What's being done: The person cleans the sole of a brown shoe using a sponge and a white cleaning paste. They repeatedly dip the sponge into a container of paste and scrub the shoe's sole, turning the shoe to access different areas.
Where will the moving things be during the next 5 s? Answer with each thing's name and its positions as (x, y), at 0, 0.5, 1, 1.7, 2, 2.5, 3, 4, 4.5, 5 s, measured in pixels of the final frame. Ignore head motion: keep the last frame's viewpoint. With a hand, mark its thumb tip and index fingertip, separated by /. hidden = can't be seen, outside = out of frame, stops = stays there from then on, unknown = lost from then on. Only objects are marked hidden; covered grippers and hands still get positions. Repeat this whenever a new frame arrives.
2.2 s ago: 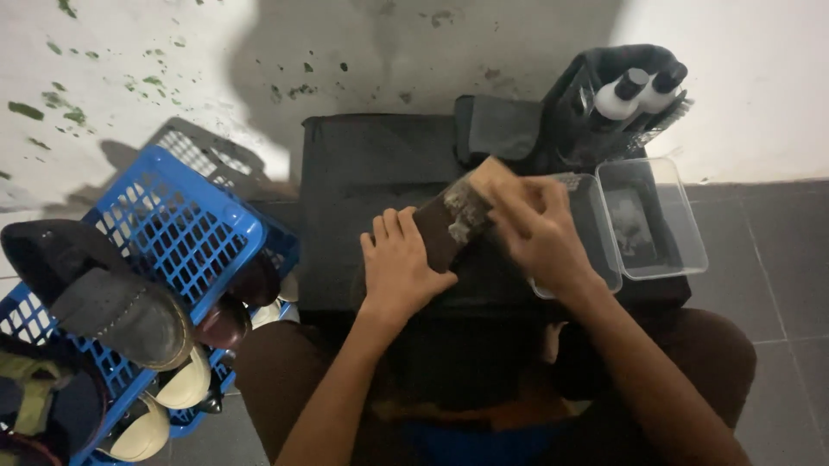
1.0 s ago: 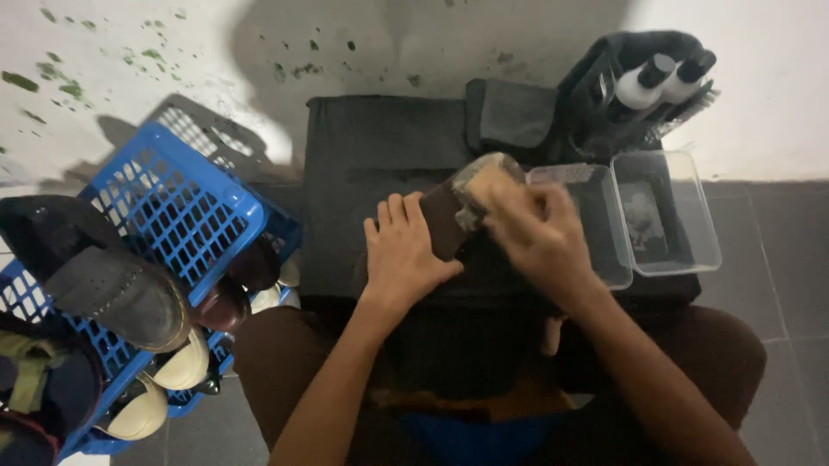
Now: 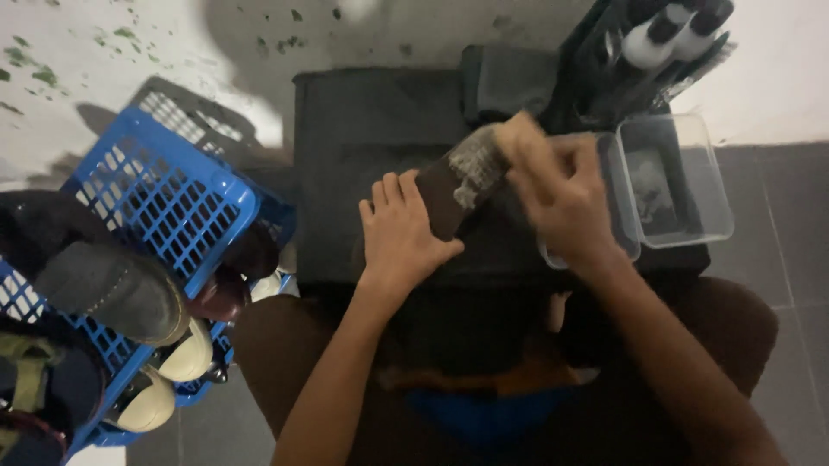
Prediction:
wooden scrub brush: (528, 146) (532, 149) (510, 184) (515, 186) (514, 189) (529, 179) (522, 181) (547, 159) (521, 186) (549, 146)
right hand: (510, 173)/(518, 140) (516, 179)/(520, 144) (507, 216)/(506, 186) (514, 214)/(512, 189) (510, 214)/(511, 189) (519, 209)/(524, 183) (514, 209)/(520, 182) (520, 206)/(521, 181) (515, 217)/(511, 191) (535, 175)/(542, 145)

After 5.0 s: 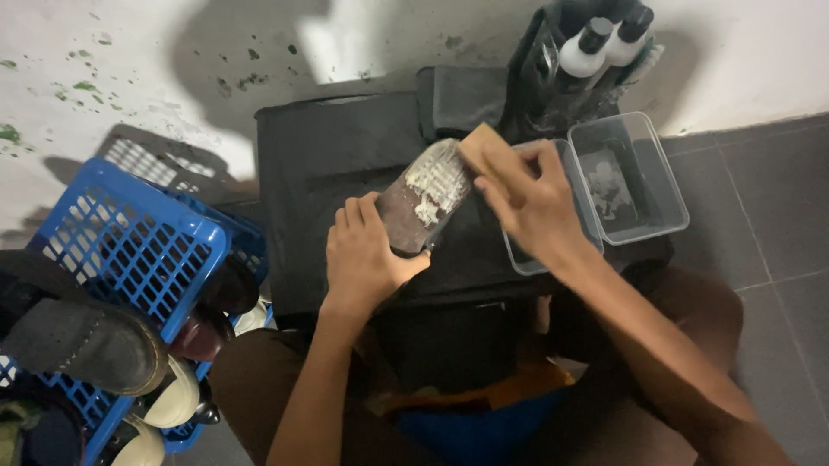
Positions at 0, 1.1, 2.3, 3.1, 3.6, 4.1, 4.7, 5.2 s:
brown shoe: (421, 199) (420, 197) (410, 194) (408, 188) stops
wooden scrub brush: (492, 155) (448, 208) (447, 207) (439, 210) (444, 201) (431, 229) (435, 232) (444, 200)
left hand: (431, 257)/(374, 201) (432, 253)/(374, 205) (430, 287)/(359, 184) (418, 275)/(360, 188) stops
right hand: (484, 183)/(485, 155) (449, 237)/(443, 216) (446, 235)/(440, 216) (438, 242)/(431, 213) (446, 229)/(443, 205) (432, 259)/(426, 237) (441, 239)/(432, 214) (443, 229)/(437, 200)

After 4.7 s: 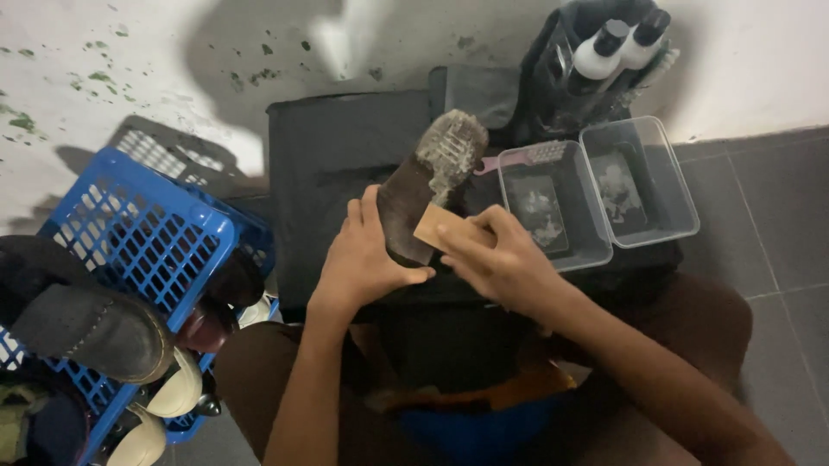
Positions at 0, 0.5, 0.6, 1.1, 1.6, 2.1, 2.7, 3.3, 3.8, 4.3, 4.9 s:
wooden scrub brush: (448, 230) (457, 199) (446, 219) (450, 196) (433, 216) (447, 191) (448, 188) (446, 186) (439, 192) (447, 180) (444, 183)
right hand: (453, 238)/(445, 212) (456, 228)/(451, 198) (448, 254)/(437, 228) (452, 224)/(448, 199) (435, 246)/(431, 222) (450, 225)/(442, 198) (451, 219)/(442, 191) (443, 216)/(437, 193) (441, 217)/(434, 191) (438, 228)/(432, 206) (442, 218)/(436, 193)

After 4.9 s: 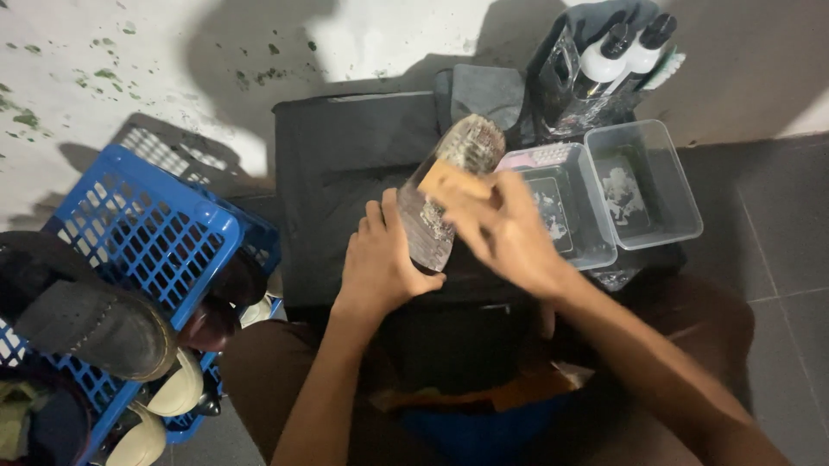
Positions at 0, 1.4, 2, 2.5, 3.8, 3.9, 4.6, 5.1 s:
brown shoe: (437, 194) (444, 196) (444, 197) (450, 192) (453, 186) (450, 192) (450, 187) (449, 184)
wooden scrub brush: (455, 185) (459, 173) (461, 167) (439, 197) (432, 203) (447, 185) (443, 193) (440, 201)
left hand: (442, 281)/(390, 190) (440, 282)/(395, 194) (444, 283)/(396, 193) (447, 279)/(398, 197) (453, 281)/(393, 197) (455, 282)/(395, 197) (460, 278)/(394, 202) (461, 275)/(392, 202)
right hand: (452, 219)/(446, 194) (454, 203)/(451, 178) (457, 198)/(453, 169) (435, 226)/(429, 200) (432, 231)/(427, 209) (446, 213)/(442, 191) (438, 224)/(441, 202) (436, 231)/(435, 206)

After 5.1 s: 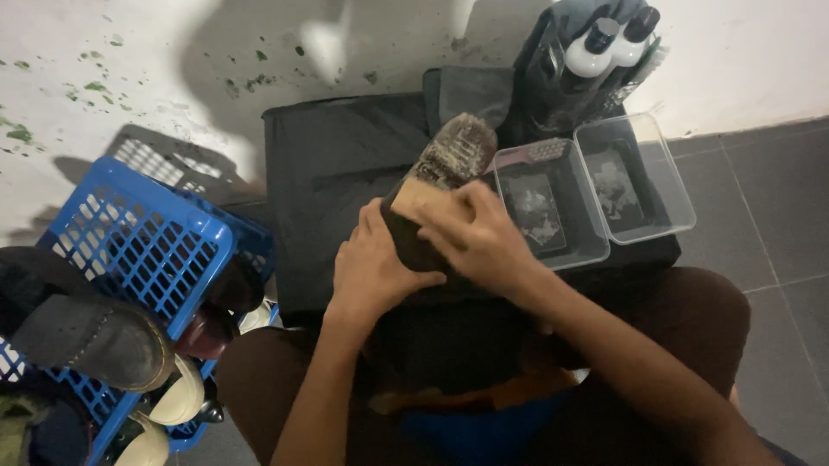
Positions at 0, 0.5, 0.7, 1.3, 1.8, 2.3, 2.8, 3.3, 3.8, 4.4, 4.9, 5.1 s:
brown shoe: (435, 185) (427, 191) (430, 190) (427, 180) (424, 169) (422, 166) (397, 169) (395, 172) (378, 156) (369, 153) (403, 168) (407, 173)
wooden scrub brush: (426, 203) (453, 188) (504, 161) (628, 155) (627, 156) (631, 146) (478, 192) (477, 119) (445, 91) (438, 128) (449, 196) (452, 203)
folded dark grey cloth: (469, 95) (469, 95) (469, 95) (469, 95) (469, 95) (469, 95) (469, 95) (469, 95) (469, 95) (470, 96) (470, 120) (470, 120)
left hand: (450, 276)/(380, 206) (443, 275)/(379, 201) (441, 273)/(377, 199) (438, 261)/(369, 186) (447, 251)/(364, 180) (449, 252)/(359, 177) (439, 237)/(348, 197) (441, 241)/(348, 204) (424, 227)/(336, 192) (417, 221)/(324, 189) (446, 242)/(356, 198) (450, 245)/(363, 201)
right hand: (424, 233)/(422, 208) (451, 216)/(447, 183) (500, 188)/(500, 158) (614, 166)/(629, 148) (615, 168)/(630, 155) (622, 167)/(631, 154) (482, 217)/(480, 187) (503, 103)/(471, 98) (450, 68)/(435, 91) (435, 104)/(435, 124) (461, 207)/(453, 177) (457, 230)/(454, 194)

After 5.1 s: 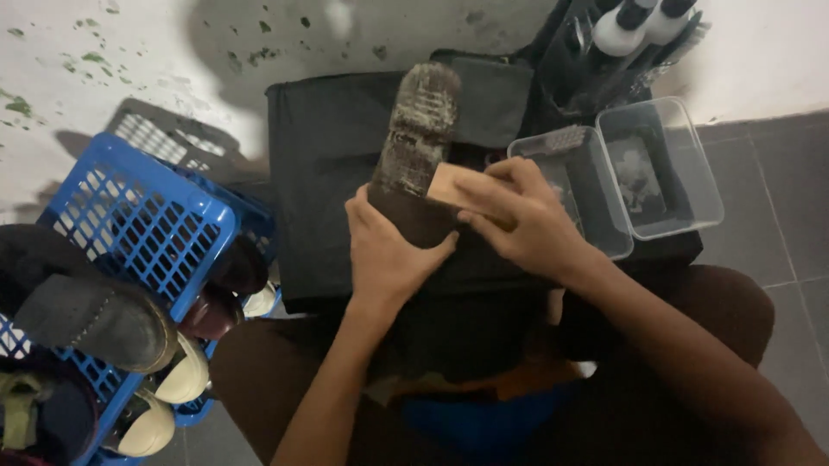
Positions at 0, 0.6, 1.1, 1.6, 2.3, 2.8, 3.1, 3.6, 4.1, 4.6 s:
brown shoe: (417, 155) (416, 172) (419, 171) (421, 177) (414, 170) (423, 185) (417, 175) stops
wooden scrub brush: (464, 189) (447, 192) (443, 205) (447, 192) (433, 205) (445, 193) (431, 193) (422, 202) (420, 197) (611, 122)
left hand: (460, 234)/(370, 184) (386, 164)/(377, 170) (395, 163)/(390, 160) (383, 172)/(393, 171) (377, 163)/(388, 164) (388, 168)/(397, 170) stops
right hand: (468, 218)/(466, 180) (451, 217)/(452, 195) (451, 238)/(446, 212) (454, 221)/(455, 197) (444, 232)/(436, 206) (454, 223)/(447, 202) (443, 220)/(441, 203) (438, 233)/(439, 221) (430, 231)/(429, 209) (604, 129)/(598, 101)

